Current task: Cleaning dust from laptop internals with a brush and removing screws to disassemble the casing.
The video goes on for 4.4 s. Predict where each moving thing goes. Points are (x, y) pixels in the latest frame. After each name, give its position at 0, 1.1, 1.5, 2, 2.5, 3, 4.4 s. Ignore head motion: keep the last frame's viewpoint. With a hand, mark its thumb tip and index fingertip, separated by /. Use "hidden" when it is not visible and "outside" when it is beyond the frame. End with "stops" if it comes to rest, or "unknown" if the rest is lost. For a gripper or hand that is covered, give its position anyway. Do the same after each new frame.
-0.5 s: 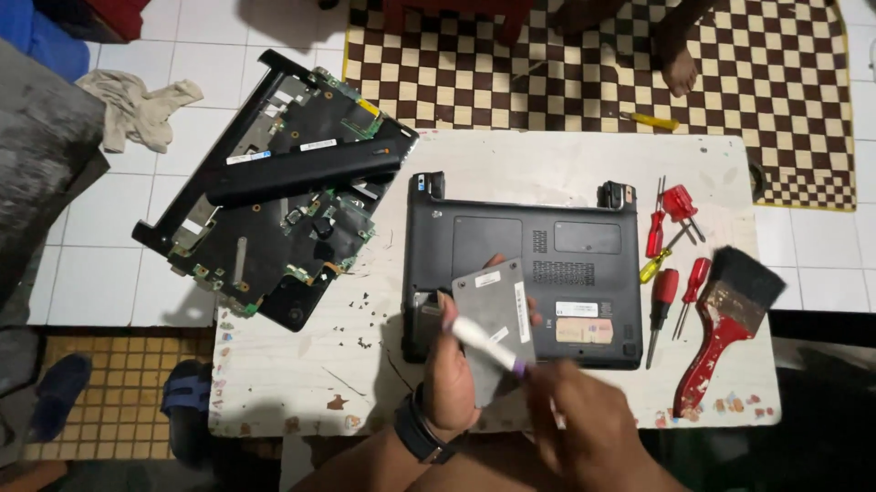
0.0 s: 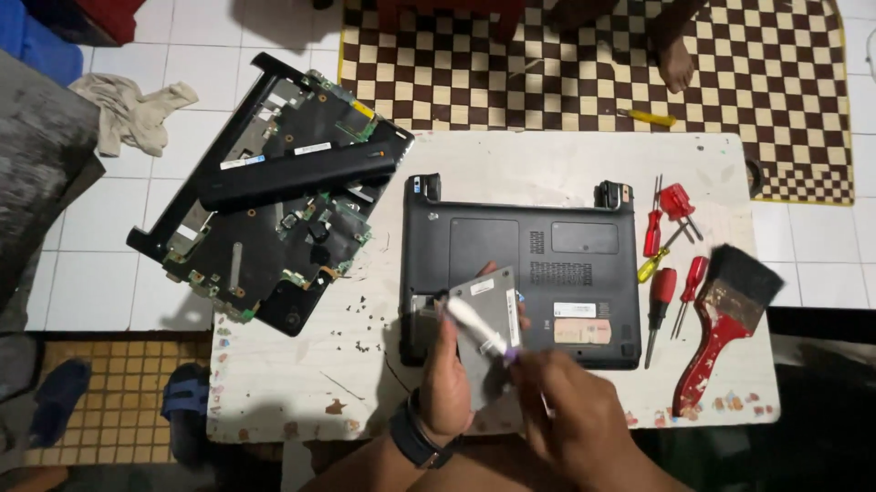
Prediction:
gray laptop drive cover panel: (486, 332) (461, 317) (450, 318) (437, 310) (446, 320) (441, 309) (469, 338)
white and purple toothbrush: (501, 347) (497, 378) (543, 308) (529, 335) (514, 355) (523, 357) (514, 314)
left hand: (444, 316)/(490, 273) (401, 284)/(467, 247) (393, 271)/(465, 246) (375, 264)/(462, 255) (390, 271)/(476, 266) (384, 262)/(476, 265) (404, 289)/(494, 274)
right hand: (525, 381)/(516, 365) (528, 414)/(513, 395) (570, 338)/(568, 333) (569, 364)/(576, 381) (555, 374)/(550, 376) (559, 379)/(567, 392) (559, 341)/(538, 340)

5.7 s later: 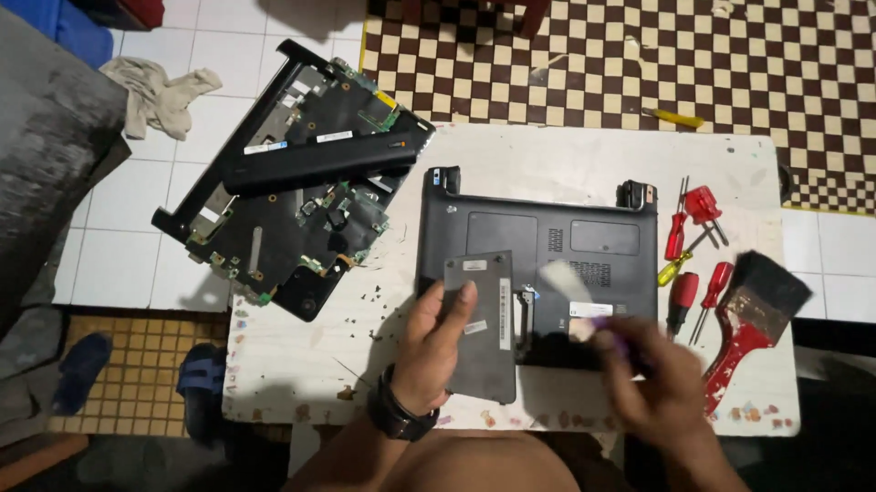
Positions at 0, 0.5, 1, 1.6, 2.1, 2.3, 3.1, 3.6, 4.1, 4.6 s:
gray laptop drive cover panel: (480, 325) (488, 341) (479, 346) (498, 326) (378, 295) (323, 253) (291, 232) stops
white and purple toothbrush: (594, 317) (528, 341) (549, 329) (589, 309) (592, 312) (593, 312) (600, 316) (631, 319) (708, 323) (702, 340)
left hand: (468, 286)/(465, 273) (455, 299)/(538, 310) (475, 328)/(540, 306) (539, 376)/(480, 258) (421, 333)/(364, 234) (356, 291)/(327, 191) (309, 274)/(310, 198) (309, 277)/(309, 199) (357, 320)/(316, 226) (511, 410)/(509, 356)
right hand: (603, 344)/(598, 329) (543, 368)/(543, 354) (562, 359)/(556, 347) (591, 331)/(583, 318) (587, 334)/(582, 325) (589, 335)/(585, 327) (596, 338)/(593, 328) (625, 342)/(628, 319) (708, 359)/(720, 337) (685, 358)/(704, 328)

